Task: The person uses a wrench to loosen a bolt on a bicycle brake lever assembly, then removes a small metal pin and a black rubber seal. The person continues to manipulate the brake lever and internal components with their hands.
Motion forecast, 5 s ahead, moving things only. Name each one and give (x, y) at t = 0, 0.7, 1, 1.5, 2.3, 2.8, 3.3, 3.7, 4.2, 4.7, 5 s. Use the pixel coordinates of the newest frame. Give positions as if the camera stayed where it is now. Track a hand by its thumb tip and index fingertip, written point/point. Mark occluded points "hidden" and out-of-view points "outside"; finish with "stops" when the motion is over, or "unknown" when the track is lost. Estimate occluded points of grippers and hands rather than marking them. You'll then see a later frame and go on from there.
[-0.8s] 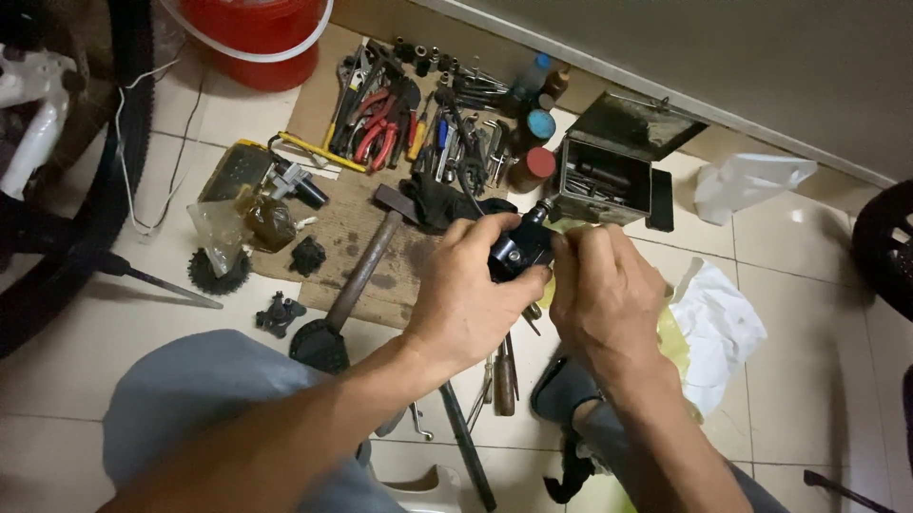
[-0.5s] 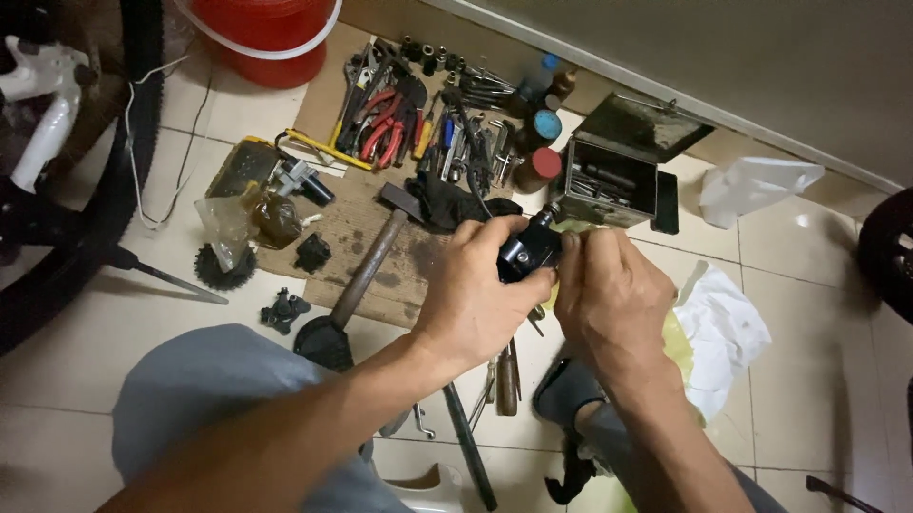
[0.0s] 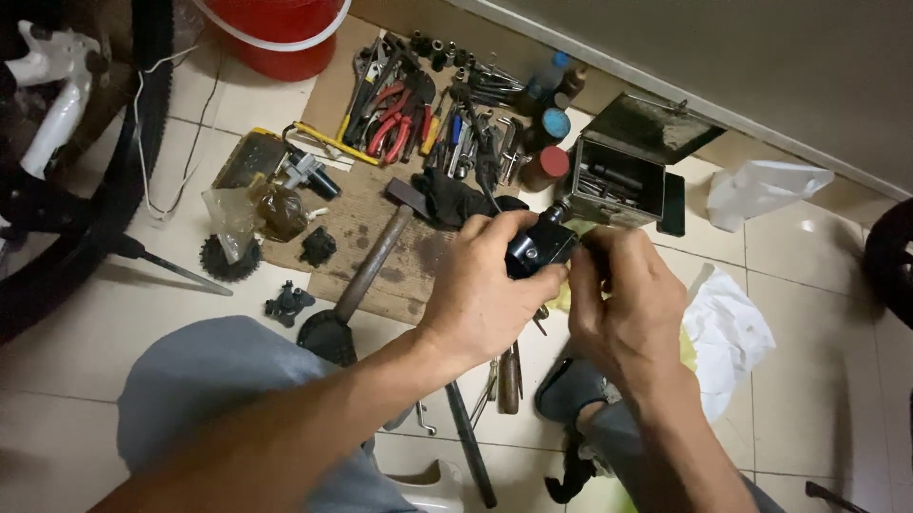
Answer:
black brake master cylinder with silver lever: (541, 247) (542, 250) (542, 251) (540, 250) (475, 227) (460, 215) (464, 211) (460, 210) (465, 211) (460, 219) (470, 208)
left hand: (556, 273)/(531, 222) (558, 277)/(533, 225) (557, 277)/(531, 226) (556, 276)/(531, 227) (483, 215)/(470, 197) (462, 205)/(456, 186) (467, 199)/(461, 185) (461, 199)/(454, 185) (460, 186)/(461, 183) (452, 194)/(454, 183) (465, 184)/(465, 180)
right hand: (584, 247)/(587, 245) (587, 245)/(591, 251) (591, 241)/(593, 259) (588, 240)/(591, 257) (495, 327)/(489, 319) (467, 309)/(463, 297) (463, 303)/(469, 303) (455, 309)/(459, 306) (469, 319)/(467, 314) (462, 309)/(462, 305) (450, 307)/(451, 306)

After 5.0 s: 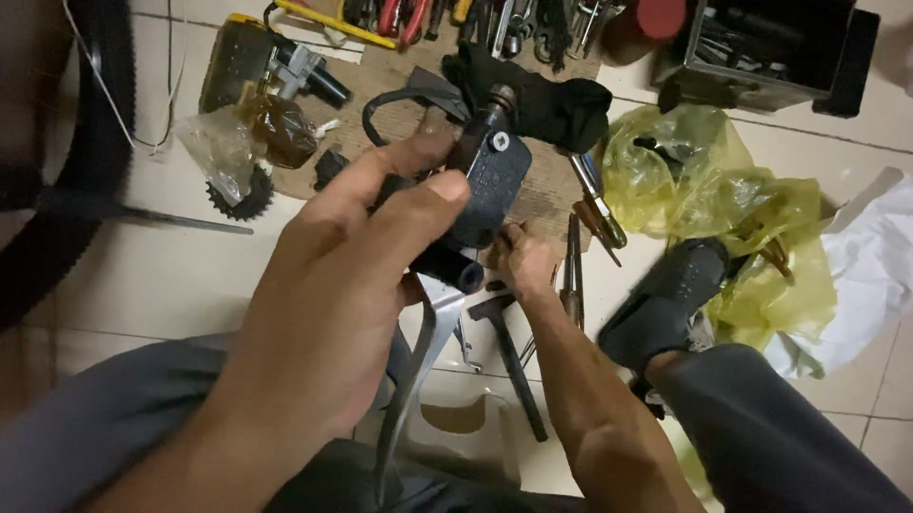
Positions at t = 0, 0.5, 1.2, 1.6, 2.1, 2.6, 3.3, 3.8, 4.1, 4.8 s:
black brake master cylinder with silver lever: (471, 211) (482, 206) (561, 251) (581, 257) (587, 260) (585, 258) (584, 254) (588, 253) (594, 256) (552, 243)
small metal screw: hidden hidden (655, 269) (607, 315) hidden hidden hidden hidden hidden hidden
left hand: (446, 179)/(470, 135) (453, 159)/(474, 137) (553, 229)/(539, 165) (606, 263)/(554, 180) (612, 270)/(561, 179) (646, 295)/(578, 181) (625, 298)/(580, 171) (635, 308)/(586, 175) (640, 311)/(606, 191) (617, 312)/(522, 156)
right hand: (499, 237)/(502, 235) (528, 228)/(526, 223) (664, 274)/(680, 249) (615, 318)/(620, 285) (620, 293)/(635, 272) (632, 296)/(636, 305) (641, 303)/(655, 317) (651, 301)/(670, 331) (652, 310)/(665, 310) (577, 293)/(597, 287)

